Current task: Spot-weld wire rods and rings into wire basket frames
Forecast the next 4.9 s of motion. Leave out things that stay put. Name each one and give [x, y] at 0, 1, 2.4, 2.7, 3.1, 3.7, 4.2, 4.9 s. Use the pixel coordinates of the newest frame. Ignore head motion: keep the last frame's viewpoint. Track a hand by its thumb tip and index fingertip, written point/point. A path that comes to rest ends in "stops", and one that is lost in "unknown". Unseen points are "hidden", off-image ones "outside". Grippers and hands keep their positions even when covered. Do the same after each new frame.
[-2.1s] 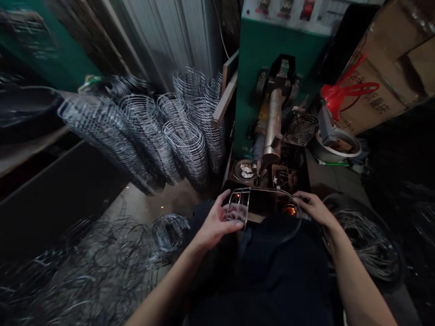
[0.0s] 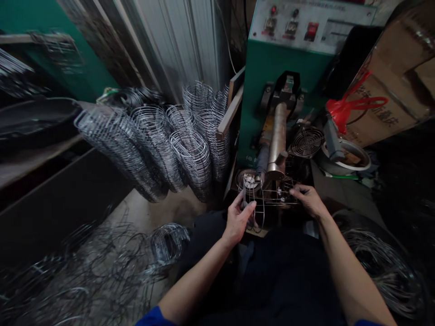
wire basket frame: [262, 199] [264, 201] [264, 199] [272, 271] [261, 292] [262, 275] [263, 262] [264, 257]
left hand: [255, 202]/[246, 187] [255, 211]/[245, 194] [255, 207]/[247, 193] [235, 282]/[245, 280] [254, 232]/[258, 225] [252, 209]/[256, 208] [250, 197]/[253, 197] [249, 193]/[252, 195]
right hand: [289, 190]/[298, 198] [293, 198]/[295, 205] [304, 197]/[302, 190] [315, 233]/[306, 222] [278, 235]/[272, 227] [276, 214]/[270, 206] [273, 201]/[270, 198] [274, 196]/[268, 193]

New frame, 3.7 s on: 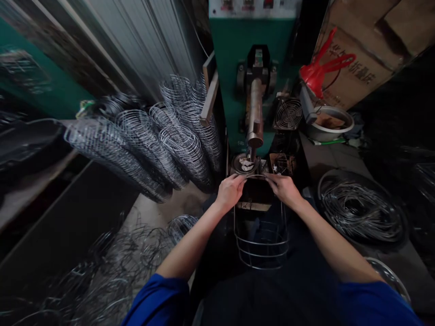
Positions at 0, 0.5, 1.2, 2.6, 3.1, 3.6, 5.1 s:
wire basket frame: [261, 228] [261, 218] [261, 215] [259, 204] [257, 198] [255, 193] [231, 173]
short wire rod: hidden hidden hidden hidden hidden [368, 225] [251, 164]
left hand: [245, 180]/[248, 179] [241, 170]/[244, 170] [240, 167]/[243, 169] [255, 217]/[244, 197] unknown
right hand: [267, 180]/[261, 176] [262, 169]/[259, 168] [262, 166]/[257, 165] [382, 256]/[375, 258] [368, 275]/[370, 275] [359, 225]/[358, 221] [255, 169]/[249, 167]

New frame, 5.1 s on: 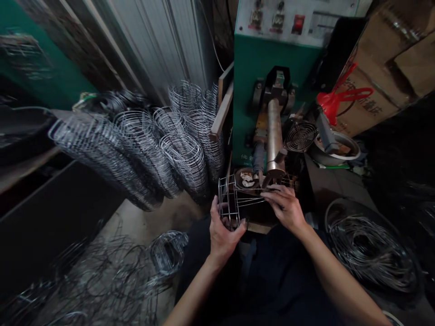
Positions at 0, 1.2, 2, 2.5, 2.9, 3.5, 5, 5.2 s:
wire basket frame: [239, 199] [237, 192] [262, 270] [255, 253] [248, 221] [247, 215] [241, 199] [240, 198]
short wire rod: hidden hidden hidden hidden hidden [271, 212] [263, 194] [262, 194]
left hand: [242, 219]/[216, 196] [236, 218]/[224, 204] [264, 321]/[263, 295] [252, 271]/[243, 251] [245, 241]/[235, 222] [245, 231]/[234, 215] [236, 214]/[227, 201] [236, 213]/[226, 200]
right hand: [267, 198]/[261, 196] [317, 206]/[314, 205] outside unknown

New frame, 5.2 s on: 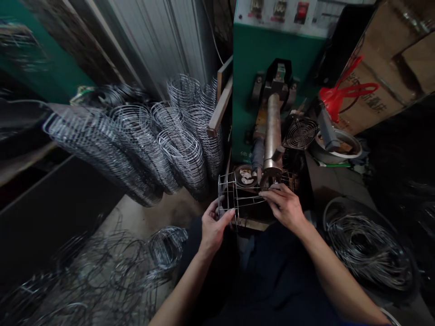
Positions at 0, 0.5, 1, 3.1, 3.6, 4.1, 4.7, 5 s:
wire basket frame: hidden hidden hidden hidden hidden [246, 228] [237, 210] [248, 203]
curved wire hoop: hidden hidden hidden hidden hidden [353, 240] [270, 213] [269, 208]
right hand: [267, 198]/[258, 195] [267, 195]/[257, 192] [274, 192]/[269, 191] [372, 319]/outside outside [384, 259]/[385, 269] [289, 211]/[300, 221] [289, 204]/[299, 213]

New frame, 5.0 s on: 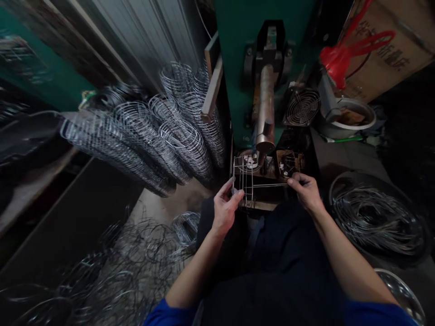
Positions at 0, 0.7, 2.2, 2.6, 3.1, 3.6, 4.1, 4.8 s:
wire basket frame: [248, 183] [258, 174] [260, 167] [256, 166] [258, 167] [250, 173] [255, 178] [255, 176]
curved wire hoop: [269, 186] [272, 174] [274, 168] hidden hidden hidden hidden hidden
curved wire hoop: hidden hidden hidden hidden hidden [429, 225] [278, 173] [272, 171]
left hand: [243, 192]/[235, 178] [249, 181]/[240, 169] [251, 173]/[244, 163] [263, 185]/[245, 166] [266, 185]/[252, 167] [255, 197]/[242, 177] stops
right hand: [288, 180]/[300, 188] [288, 169]/[299, 177] [291, 162]/[297, 170] [343, 198]/[347, 196] [349, 205]/[352, 205] outside [300, 169]/[308, 179] [284, 167]/[296, 175]

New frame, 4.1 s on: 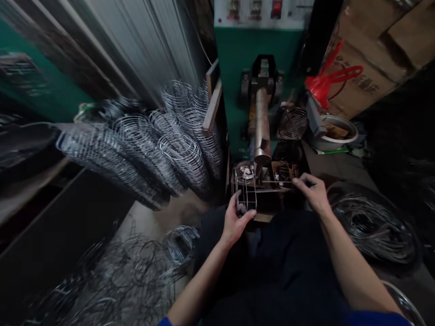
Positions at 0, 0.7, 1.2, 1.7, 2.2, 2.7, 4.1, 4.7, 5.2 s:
wire basket frame: [253, 188] [253, 186] [254, 185] [255, 183] [256, 184] [262, 221] [258, 192] [258, 186] [259, 183]
left hand: [255, 210]/[242, 192] [255, 208]/[242, 190] [256, 205]/[243, 188] [256, 204]/[243, 186] [257, 203]/[244, 185] [243, 232]/[229, 194] [250, 199]/[236, 186] [252, 191]/[238, 178] [253, 187]/[240, 176]
right hand: [295, 180]/[303, 189] [280, 177]/[292, 185] [280, 176]/[292, 183] [281, 174]/[293, 182] [280, 172]/[293, 180] [295, 202]/[293, 203] [286, 180]/[294, 186] [284, 172]/[292, 178] [283, 169]/[293, 175]

